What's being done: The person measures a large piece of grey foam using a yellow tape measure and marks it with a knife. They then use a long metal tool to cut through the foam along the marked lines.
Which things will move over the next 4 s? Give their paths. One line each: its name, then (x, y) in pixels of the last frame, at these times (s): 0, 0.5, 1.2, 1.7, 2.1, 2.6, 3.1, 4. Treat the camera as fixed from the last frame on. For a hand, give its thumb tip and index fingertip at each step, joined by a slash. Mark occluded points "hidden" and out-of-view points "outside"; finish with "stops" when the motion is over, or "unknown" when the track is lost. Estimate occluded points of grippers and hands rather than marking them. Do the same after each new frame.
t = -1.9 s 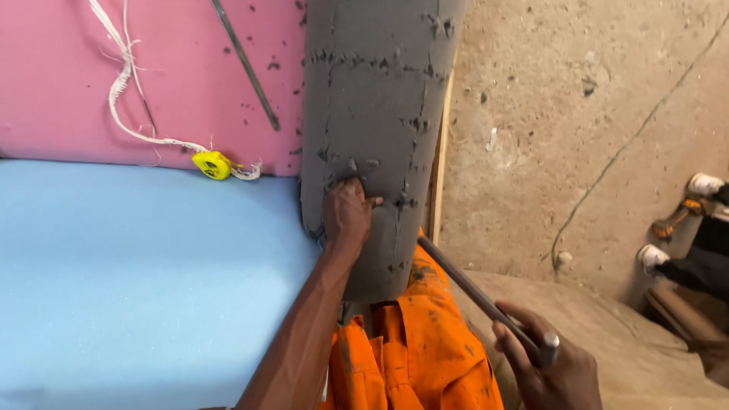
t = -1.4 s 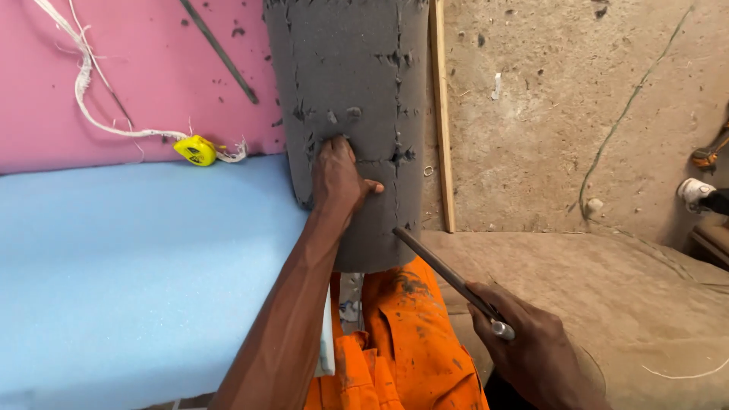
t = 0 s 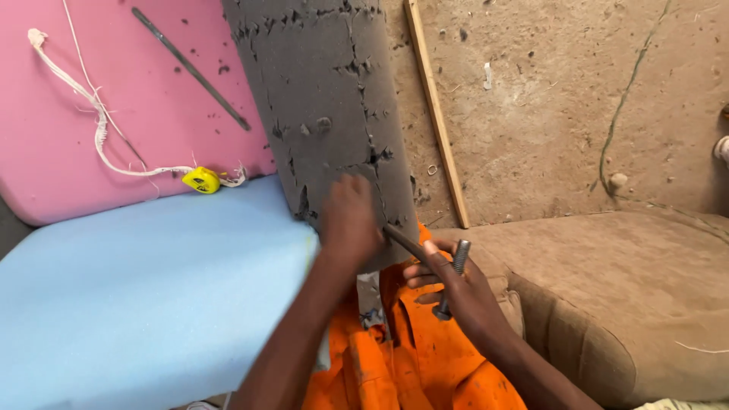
metal punch rod with bolt T-handle: (421, 255) (443, 264) (531, 203) (479, 164) (466, 158) (466, 163) (474, 103) (439, 107)
left hand: (372, 232)/(361, 188) (420, 251)/(416, 252) (390, 51)/(367, 3) (405, 52)/(388, 11) (405, 54)/(385, 13) (402, 54)/(383, 8) (397, 57)/(379, 14) (433, 109)/(437, 102)
right hand: (428, 244)/(418, 250) (432, 293)/(420, 259) (548, 224)/(540, 206) (499, 173)/(488, 160) (486, 161)/(469, 156) (481, 156)/(467, 159) (491, 113)/(481, 100) (509, 56)/(500, 31)

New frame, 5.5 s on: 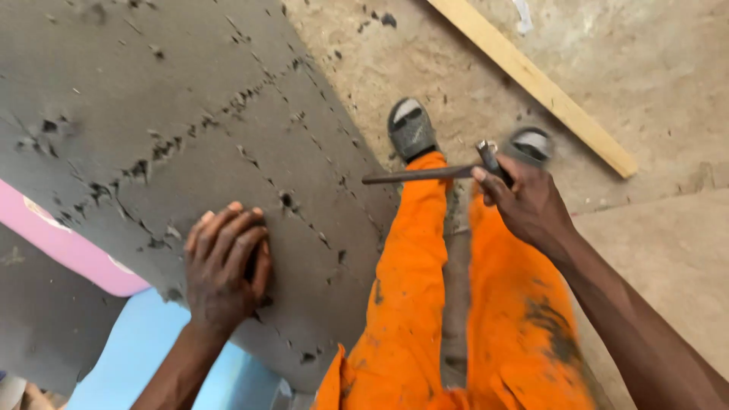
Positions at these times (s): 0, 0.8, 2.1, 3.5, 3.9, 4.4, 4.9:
metal punch rod with bolt T-handle: (433, 174) (406, 162) (395, 163) (438, 209) (437, 211) (425, 208) (419, 213)
left hand: (266, 242)/(265, 233) (348, 194)/(343, 168) (347, 191)/(356, 184) (408, 224)/(411, 218) (400, 230)/(402, 223) (390, 230)/(400, 224) (394, 228)/(388, 223)
right hand: (478, 172)/(481, 184) (448, 147)/(455, 165) (419, 155)/(421, 172) (489, 188)/(491, 208) (515, 194)/(485, 184) (475, 193)/(469, 184) (458, 197)/(460, 219)

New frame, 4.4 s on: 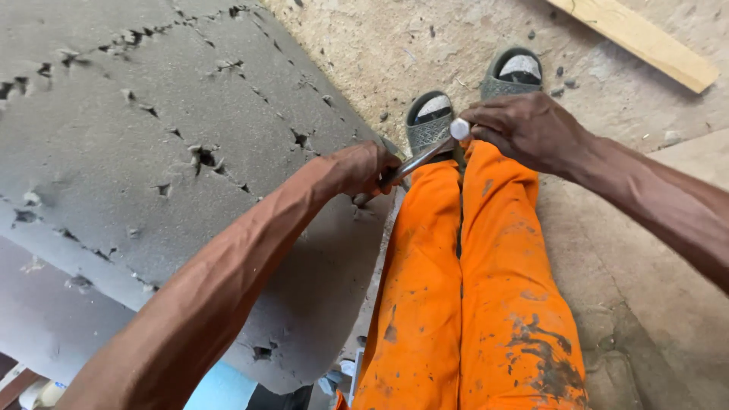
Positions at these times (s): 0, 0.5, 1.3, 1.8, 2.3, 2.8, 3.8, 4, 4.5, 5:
metal punch rod with bolt T-handle: (412, 164) (409, 173) (532, 116) (525, 117) (303, 142) (282, 124) (253, 136) (232, 131) (367, 102) (360, 108)
left hand: (379, 198)/(389, 190) (387, 197)/(379, 192) (375, 226)/(361, 198) (400, 206)/(384, 206) (154, 200)/(132, 190) (136, 195)/(118, 183) (137, 191)/(119, 181) (145, 195)/(131, 190) (310, 134)/(303, 147) (320, 135)/(332, 138)
right hand: (470, 130)/(462, 121) (448, 141)/(457, 170) (616, 73)/(618, 113) (623, 101)/(607, 118) (382, 128)/(401, 140) (362, 96)/(378, 117) (298, 108)/(313, 131) (267, 88)/(292, 116) (419, 48)/(425, 73) (394, 50)/(392, 65)

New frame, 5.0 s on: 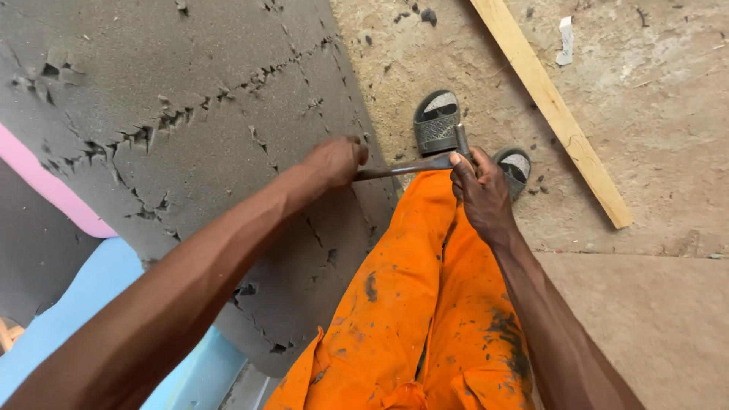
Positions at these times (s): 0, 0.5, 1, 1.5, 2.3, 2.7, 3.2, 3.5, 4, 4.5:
metal punch rod with bolt T-handle: (401, 169) (394, 166) (430, 98) (399, 80) (397, 86) (370, 67) (370, 70) (424, 74) (508, 99) (565, 119)
left hand: (352, 165)/(359, 170) (370, 167)/(366, 174) (400, 99)/(401, 100) (372, 80)/(378, 81) (367, 90)/(369, 96) (340, 90)/(346, 88) (341, 88)/(350, 91) (338, 83)/(335, 74) (324, 113)/(313, 116) (306, 108)/(316, 114)
right hand: (454, 155)/(446, 162) (438, 153)/(434, 170) (501, 84)/(489, 97) (465, 56)/(453, 64) (450, 72)/(450, 68) (405, 15)/(423, 48) (427, 44)/(413, 34) (493, 58)/(481, 88) (594, 108)/(571, 131) (679, 118)/(647, 147)

